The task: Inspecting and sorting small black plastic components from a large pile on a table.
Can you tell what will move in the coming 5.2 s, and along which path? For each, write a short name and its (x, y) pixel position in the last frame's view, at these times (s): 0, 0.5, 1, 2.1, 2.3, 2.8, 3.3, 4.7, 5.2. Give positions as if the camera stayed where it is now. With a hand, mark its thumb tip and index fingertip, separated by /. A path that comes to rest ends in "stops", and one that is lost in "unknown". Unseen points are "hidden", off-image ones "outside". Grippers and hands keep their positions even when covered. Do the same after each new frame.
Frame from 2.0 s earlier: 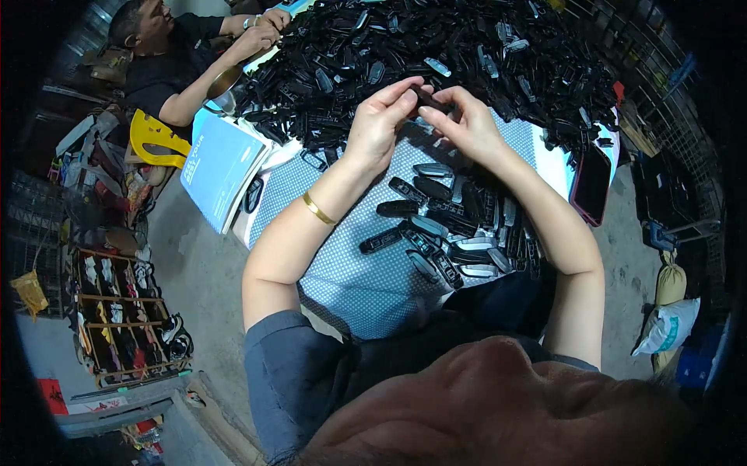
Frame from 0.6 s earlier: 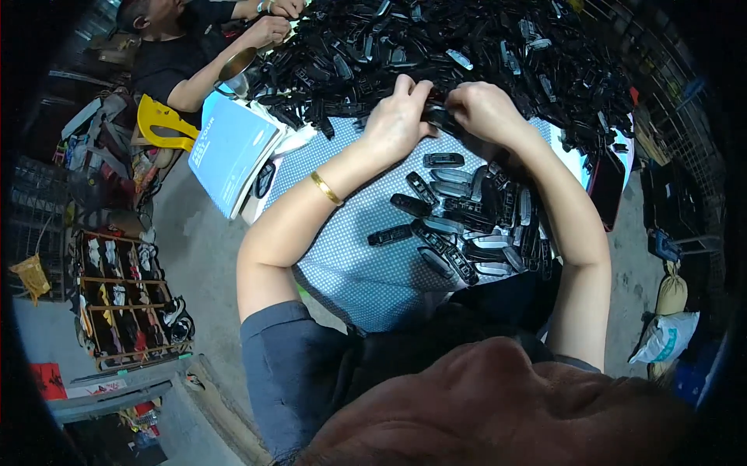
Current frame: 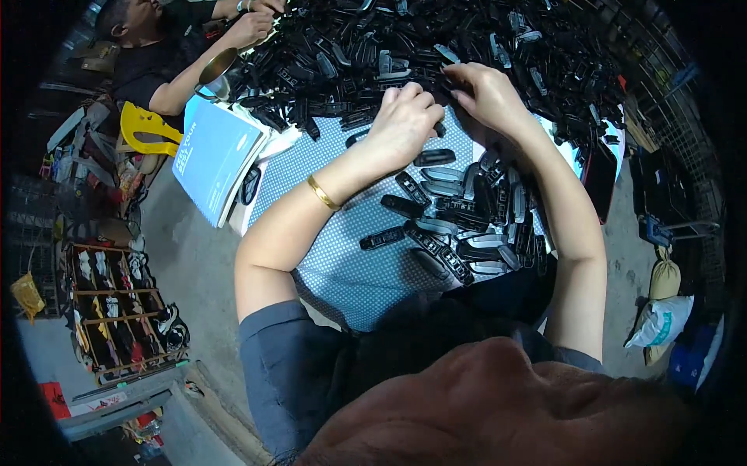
black plastic clip: hidden hidden hidden hidden hidden hidden (427, 103) (430, 85) (413, 90)
left hand: (433, 134)/(437, 119) (402, 97)/(397, 80) (415, 99)/(416, 73) (402, 83)/(405, 63) (402, 83)/(419, 72) (433, 123)/(440, 107) (415, 115)/(412, 100) (402, 83)/(418, 71) (405, 86)/(408, 67)
right hand: (456, 92)/(450, 71) (430, 85)/(420, 66) (423, 102)/(422, 79) (411, 112)/(411, 96) (409, 117)/(410, 103) (442, 91)/(430, 76) (430, 112)/(431, 92) (435, 97)/(427, 74) (422, 105)/(422, 80)

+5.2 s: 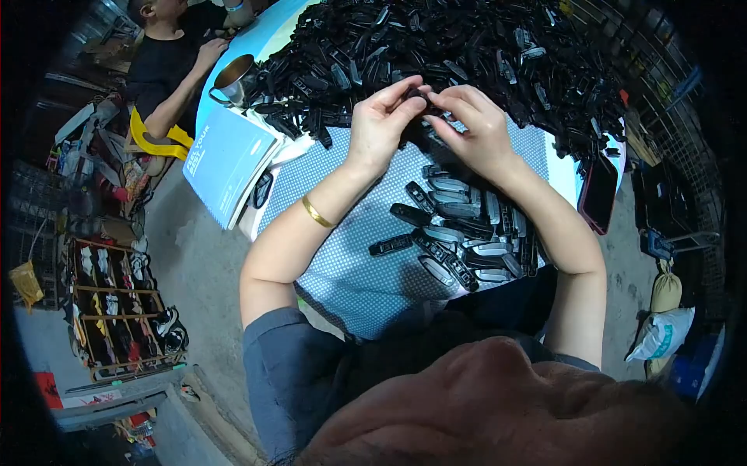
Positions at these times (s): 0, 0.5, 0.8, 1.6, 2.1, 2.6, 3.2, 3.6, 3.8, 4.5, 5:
black plastic clip: (425, 103) (431, 113) (437, 123) hidden hidden hidden hidden hidden hidden hidden hidden
black plastic clip: hidden hidden hidden hidden (468, 87) (443, 85) (443, 88) (447, 94) (446, 102) hidden hidden
left hand: (418, 99)/(420, 80) (418, 102)/(431, 91) (438, 131)/(440, 96) (426, 111)/(429, 95) (433, 125)/(434, 111) (437, 96)/(434, 90) (436, 92)/(434, 69) (428, 89)/(430, 68) (434, 97)/(441, 76) (430, 130)/(436, 119) (440, 188)/(441, 169)
right hand: (433, 118)/(434, 94) (419, 132)/(426, 125) (422, 147)/(428, 126) (465, 133)/(462, 121) (475, 96)/(468, 80) (453, 96)/(444, 75) (447, 105)/(446, 80) (443, 108)/(448, 79) (438, 117)/(439, 97) (457, 121)/(446, 114) (497, 146)/(481, 149)

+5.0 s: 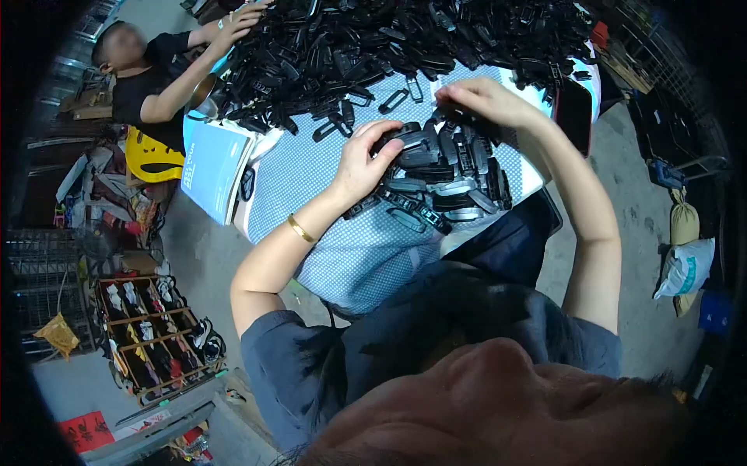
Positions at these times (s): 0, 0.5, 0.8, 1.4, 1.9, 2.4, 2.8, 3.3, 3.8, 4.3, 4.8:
bunch of black plastic clips: (438, 175) (478, 196) (503, 218) hidden hidden hidden hidden hidden hidden hidden hidden
black plastic clip: hidden hidden hidden hidden (392, 40) (394, 55) (395, 63) (394, 76) (415, 134) (435, 196) (435, 196)
black plastic clip: hidden hidden hidden hidden hidden hidden hidden hidden (402, 98) (402, 58) (393, 62)
left hand: (398, 143)/(399, 126) (458, 193)/(457, 154) (478, 271)/(506, 229) (376, 75)/(382, 64) (373, 55)/(381, 49) (379, 65)/(382, 52) (385, 67)/(385, 51) (380, 69)/(390, 59) (423, 127)/(421, 110) (387, 78)/(387, 63) (379, 67)/(384, 53)
right hand: (443, 92)/(435, 99) (477, 176)/(467, 144) (503, 227)/(490, 191) (411, 97)/(414, 84) (400, 40)/(394, 25) (399, 67)/(395, 48) (398, 74)/(397, 57) (387, 95)/(394, 84) (412, 104)/(404, 92) (409, 67)/(398, 44) (404, 73)/(399, 54)

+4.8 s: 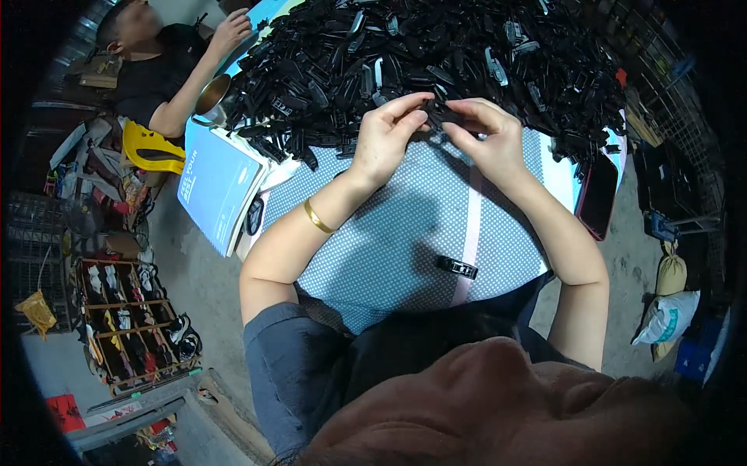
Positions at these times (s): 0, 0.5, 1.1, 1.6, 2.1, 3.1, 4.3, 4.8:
black plastic clip: (439, 113) (437, 121) (450, 187) (467, 231) stops
black plastic clip: hidden hidden hidden hidden (484, 85) (436, 120) (437, 144) (446, 208)
left hand: (421, 114)/(427, 96) (423, 115)/(433, 102) (460, 180)/(467, 167) (438, 150)/(428, 126) (450, 160)/(461, 139) (416, 114)/(420, 102) (430, 137)/(437, 123) (437, 133)/(446, 108)
right hand: (447, 127)/(446, 104) (431, 133)/(436, 120) (485, 78)/(495, 52) (440, 110)/(443, 87) (476, 87)/(480, 76) (436, 135)/(434, 113) (439, 162)/(449, 137) (471, 121)/(467, 100)

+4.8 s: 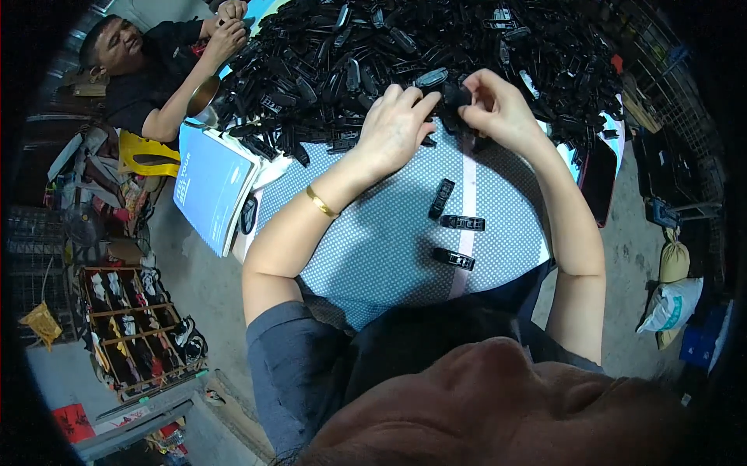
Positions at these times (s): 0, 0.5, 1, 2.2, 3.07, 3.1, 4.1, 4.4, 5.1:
black plastic clip: (459, 96) (455, 94) (439, 97) (491, 164) stops
black plastic clip: hidden hidden hidden hidden (447, 90) (446, 91) (460, 156) (494, 194) (494, 194)
left hand: (429, 124)/(436, 98) (425, 116)/(429, 97) (426, 98)/(428, 77) (448, 133)/(459, 118) (431, 86)/(438, 78) (432, 87)/(439, 78) (467, 159)/(471, 148) (451, 124)/(464, 111) (433, 83)/(435, 84)
right hand: (463, 110)/(458, 88) (463, 78)/(454, 69) (450, 93)/(441, 87) (489, 148)/(485, 136) (453, 103)/(452, 79) (453, 103)/(452, 79) (490, 130)/(500, 112) (477, 117)/(489, 109) (457, 104)/(455, 82)

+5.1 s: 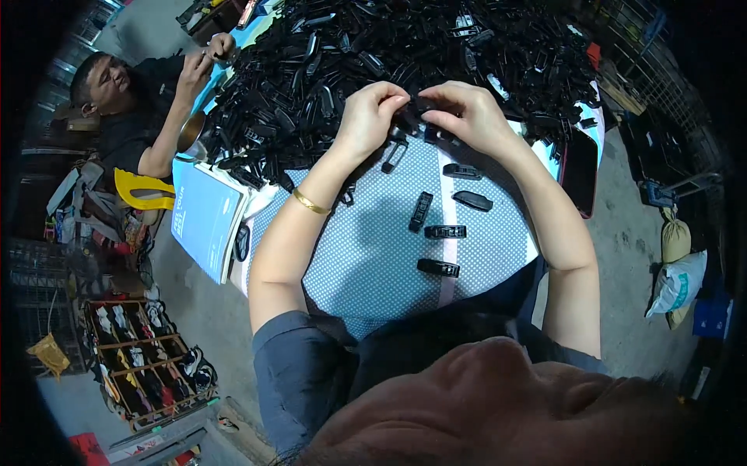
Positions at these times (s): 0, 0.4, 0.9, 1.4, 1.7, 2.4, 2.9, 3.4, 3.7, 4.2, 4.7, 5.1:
black plastic clip: (418, 106) (420, 96) (411, 97) (414, 102) (422, 99) (425, 106) (428, 108) (451, 217) stops
black plastic clip: hidden hidden hidden hidden hidden hidden hidden hidden (438, 87) (433, 94) (420, 99) (421, 100)
left hand: (401, 99)/(404, 100) (412, 101)/(410, 85) (400, 89)/(401, 67) (421, 110)/(401, 66) (417, 105)/(408, 66) (409, 95)/(402, 62) (409, 96)/(423, 83) (426, 142)/(438, 133) (421, 143)/(433, 131) (416, 116)/(420, 96) (414, 106)/(414, 85) (415, 104)/(412, 84)
right hand: (426, 117)/(422, 95) (423, 109)/(420, 87) (424, 106)/(419, 83) (426, 112)/(422, 89) (426, 111)/(423, 87) (415, 113)/(426, 97) (413, 125)/(418, 111) (475, 119)/(471, 113) (449, 91)/(438, 69) (436, 92)/(439, 78) (419, 116)/(423, 87) (420, 116)/(424, 86)

